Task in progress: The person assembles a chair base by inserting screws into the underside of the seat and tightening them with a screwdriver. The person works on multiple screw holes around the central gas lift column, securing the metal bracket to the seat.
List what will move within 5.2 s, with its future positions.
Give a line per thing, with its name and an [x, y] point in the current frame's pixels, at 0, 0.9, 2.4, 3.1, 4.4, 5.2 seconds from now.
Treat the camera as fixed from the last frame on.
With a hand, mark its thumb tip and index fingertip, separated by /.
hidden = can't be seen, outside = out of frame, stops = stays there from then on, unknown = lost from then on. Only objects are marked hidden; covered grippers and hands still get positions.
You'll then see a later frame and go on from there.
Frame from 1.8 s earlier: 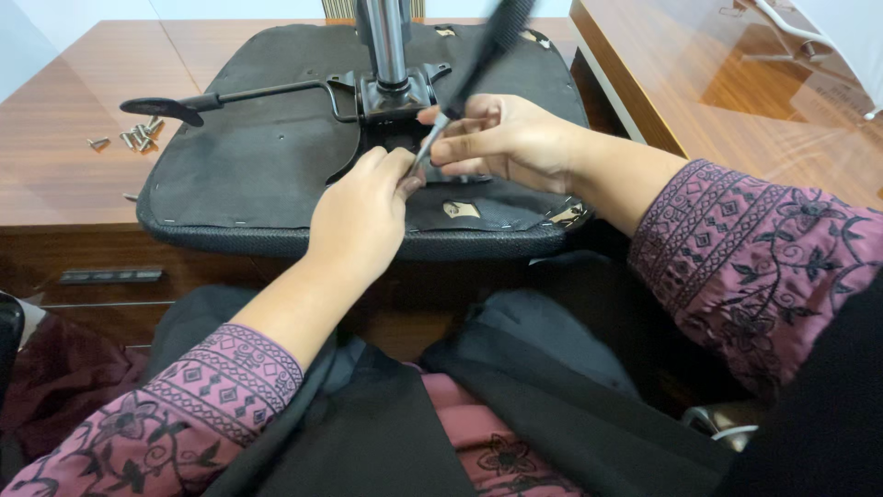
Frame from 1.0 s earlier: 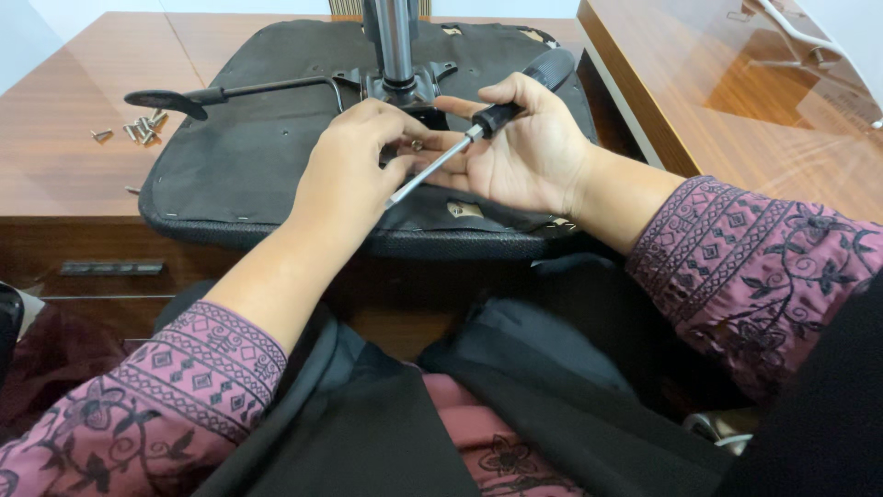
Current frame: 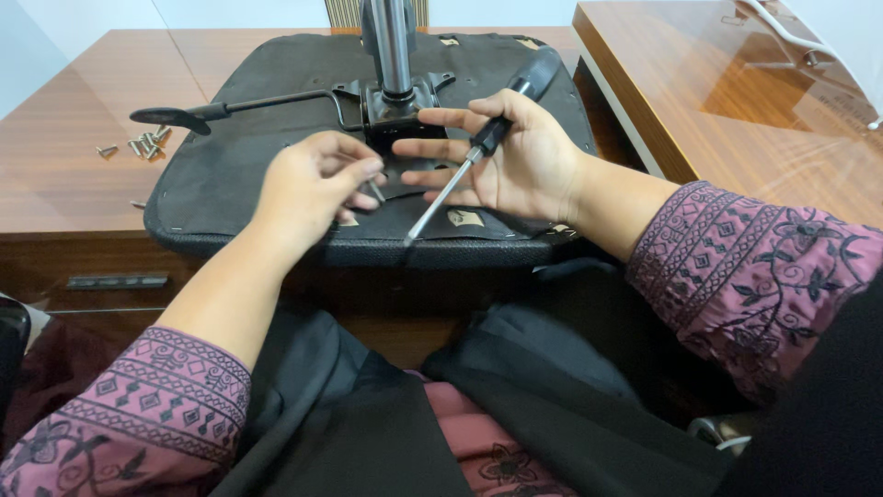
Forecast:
black-handled screwdriver: [490, 137] [509, 142] [594, 95] [591, 65] [504, 145] [496, 154]
black padded chair seat: [373, 144] [373, 144] [379, 147] [380, 147] [384, 161] [384, 161]
black metal bracket with gas lift column and lever: [400, 113] [400, 113] [400, 113] [400, 113] [396, 127] [390, 129]
silver screw: [375, 191] [169, 160] [194, 176] stops
left hand: [372, 165]/[371, 164] [161, 163]/[152, 156] [159, 207]/[161, 189] [338, 214]/[319, 166] [368, 200]/[366, 189] [364, 190]/[358, 183]
right hand: [477, 105]/[415, 114] [502, 113]/[461, 126] [602, 59]/[569, 95] [564, 65]/[555, 64] [486, 174]/[484, 151] [479, 183]/[478, 158]

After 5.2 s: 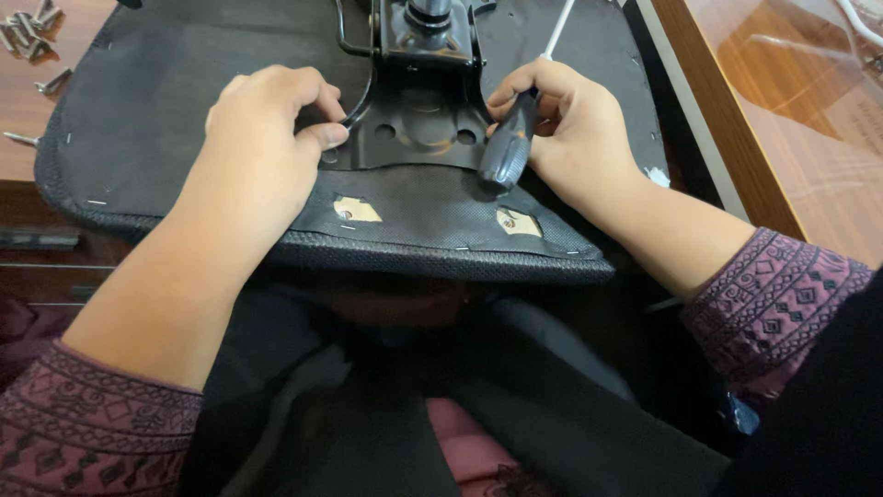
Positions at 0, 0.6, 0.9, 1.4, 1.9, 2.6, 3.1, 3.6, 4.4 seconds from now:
black-handled screwdriver: [524, 105] [514, 96] [522, 95] [513, 101] [522, 90] [525, 85] [526, 90] [511, 90] [482, 75]
black padded chair seat: [366, 97] [366, 97] [366, 97] [366, 97] [366, 97] [366, 97] [395, 101] [382, 97] [373, 78]
black metal bracket with gas lift column and lever: [425, 61] [422, 53] [423, 53] [417, 53] [417, 47] [415, 53] [414, 53] [403, 35] [373, 2]
left hand: [339, 131]/[330, 121] [330, 121]/[322, 106] [333, 117]/[325, 103] [329, 123]/[327, 112] [339, 117]/[328, 116] [366, 161]/[351, 134] [358, 155]/[350, 130] [333, 136]/[330, 108] [265, 80]/[275, 56]
right hand: [494, 141]/[499, 107] [484, 136]/[492, 95] [487, 139]/[507, 100] [488, 138]/[498, 99] [488, 120]/[506, 91] [494, 111]/[505, 88] [496, 116]/[502, 90] [488, 119]/[490, 94] [450, 114]/[458, 76]

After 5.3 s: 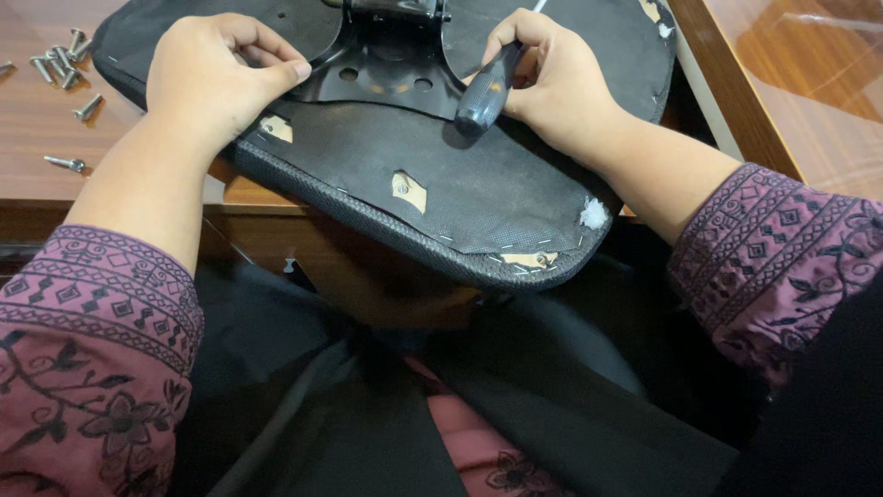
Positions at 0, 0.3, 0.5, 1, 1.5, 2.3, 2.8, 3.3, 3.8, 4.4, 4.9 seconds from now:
black-handled screwdriver: [506, 58] [507, 58] [507, 57] [508, 58] [510, 60] [500, 82] [510, 55] [498, 81] [520, 33] outside outside
black metal bracket with gas lift column and lever: [393, 17] [394, 18] [395, 21] [410, 33] [409, 42] [414, 49] [411, 40] stops
silver screw: [66, 164] [66, 164] [66, 164] [66, 164] [66, 164] [87, 160] [134, 138] [397, 164] [409, 164] [414, 144] [404, 156]
left hand: [300, 73]/[293, 65] [299, 74]/[294, 66] [302, 77]/[294, 69] [321, 97]/[316, 87] [316, 109]/[318, 93] [115, 166]/[75, 157] [139, 96]/[128, 107] [396, 158]/[386, 147] [413, 169]/[397, 156] [412, 154]/[394, 136] [402, 137]/[379, 134]
right hand: [475, 99]/[489, 66] [476, 105]/[491, 65] [478, 104]/[491, 65] [469, 113]/[494, 56] [483, 114]/[498, 61] [471, 127]/[489, 73] [468, 82]/[478, 36] [480, 83]/[475, 42] [483, 72]/[476, 36] outside outside

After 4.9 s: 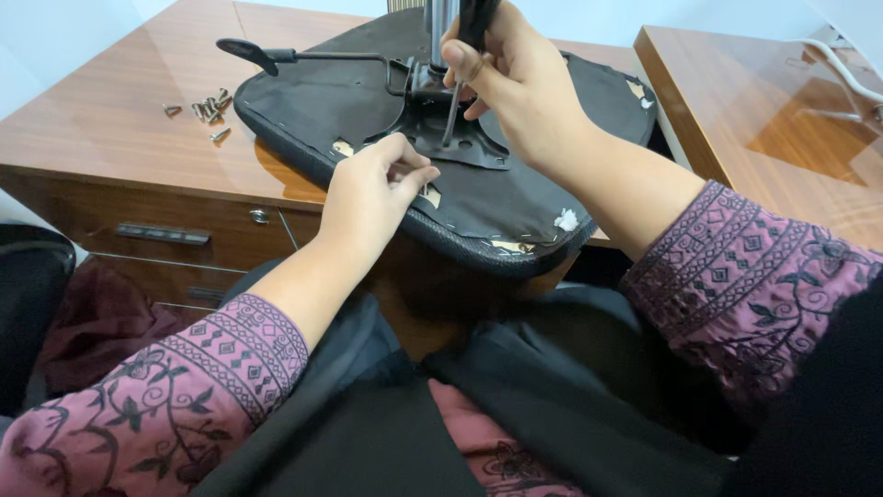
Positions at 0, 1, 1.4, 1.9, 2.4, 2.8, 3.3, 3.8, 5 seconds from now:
black-handled screwdriver: [470, 34] [518, 38] [520, 42] [540, 71] [518, 110] [515, 118] [519, 80] [510, 84] [512, 107]
silver screw: [428, 175] [429, 180] [427, 184] [398, 146] [371, 143] [362, 137] [426, 167] [433, 171] [441, 175]
left hand: [434, 173]/[416, 170] [428, 185]/[424, 172] [428, 188]/[413, 174] [391, 155]/[384, 148] [369, 136]/[356, 132] [368, 141]/[355, 139] [420, 179]/[417, 163] [428, 176]/[419, 163] [434, 190]/[431, 170]
right hand: [448, 48]/[451, 43] [497, 42]/[499, 34] [504, 37]/[504, 34] [528, 52]/[522, 65] [503, 96]/[506, 117] [496, 105]/[498, 127] [513, 52]/[506, 86] [506, 56]/[497, 86] [510, 81]/[498, 110]

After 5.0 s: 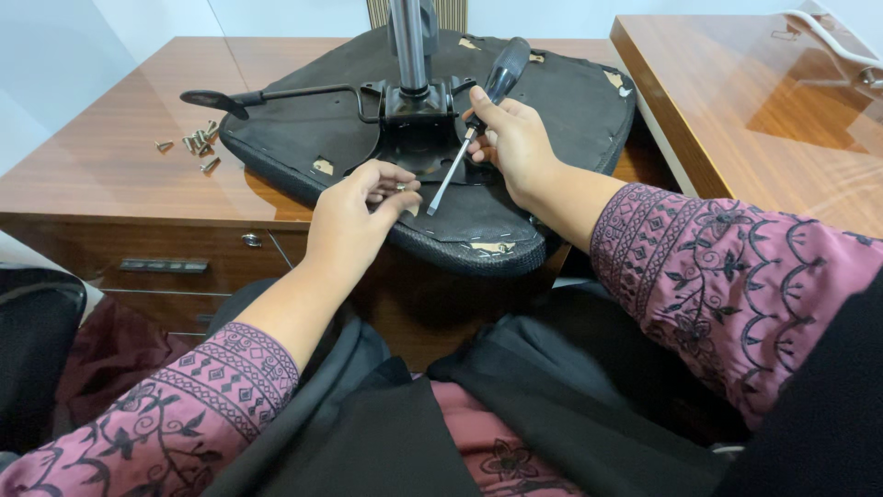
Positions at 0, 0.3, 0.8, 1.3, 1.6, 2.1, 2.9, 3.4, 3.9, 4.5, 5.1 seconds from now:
black-handled screwdriver: [483, 113] [480, 114] [479, 114] [472, 116] [469, 116] [463, 122] [433, 107] [420, 89] [410, 91] [422, 98] [432, 94]
left hand: [412, 200]/[407, 181] [401, 186]/[401, 161] [405, 186]/[398, 176] [412, 196]/[398, 190] [407, 202]/[403, 191] [407, 197]/[407, 184] [403, 191]/[394, 184] stops
right hand: [477, 89]/[470, 118] [476, 90]/[471, 117] [476, 92]/[471, 119] [475, 96]/[467, 123] [474, 97]/[466, 126] [476, 104]/[470, 128] [478, 97]/[464, 113] [469, 84]/[458, 93] [453, 89]/[445, 98] [443, 101]/[447, 93] [430, 134]/[439, 119]

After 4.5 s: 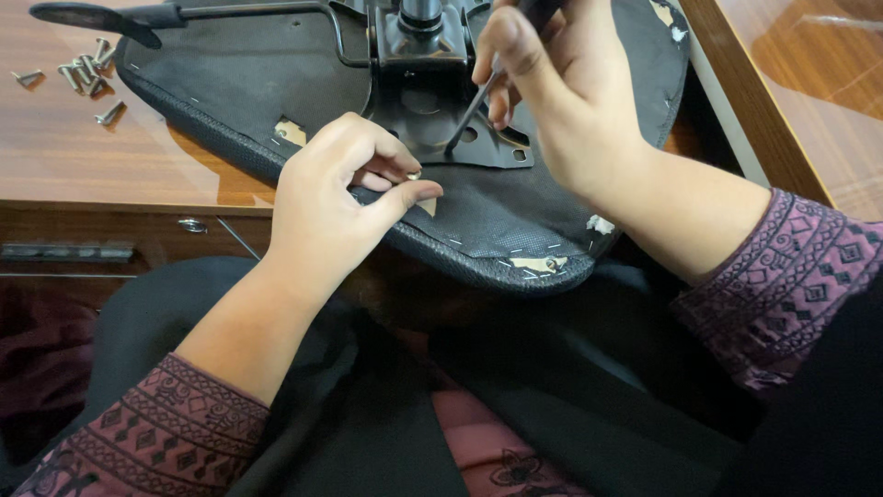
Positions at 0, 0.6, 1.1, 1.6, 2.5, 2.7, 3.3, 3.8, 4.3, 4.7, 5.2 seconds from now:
black-handled screwdriver: [510, 41] [539, 38] [487, 93] [474, 114] [433, 102] stops
left hand: [432, 190]/[408, 168] [425, 176]/[411, 162] [424, 183]/[414, 166] [419, 181]/[422, 158] [398, 175]/[379, 142] [400, 187]/[385, 147] [412, 187]/[393, 149] [409, 192]/[400, 149] [414, 192]/[400, 134] [411, 190]/[400, 140] [417, 201]/[404, 142]
right hand: [513, 37]/[508, 18] [480, 91]/[492, 64] [469, 121]/[496, 72] [452, 139]/[466, 102] [422, 182]/[405, 163] [423, 182]/[403, 163] [409, 180]/[418, 164] [406, 185]/[429, 165] [419, 179]/[411, 168] [418, 181]/[406, 172] [425, 196]/[413, 178]

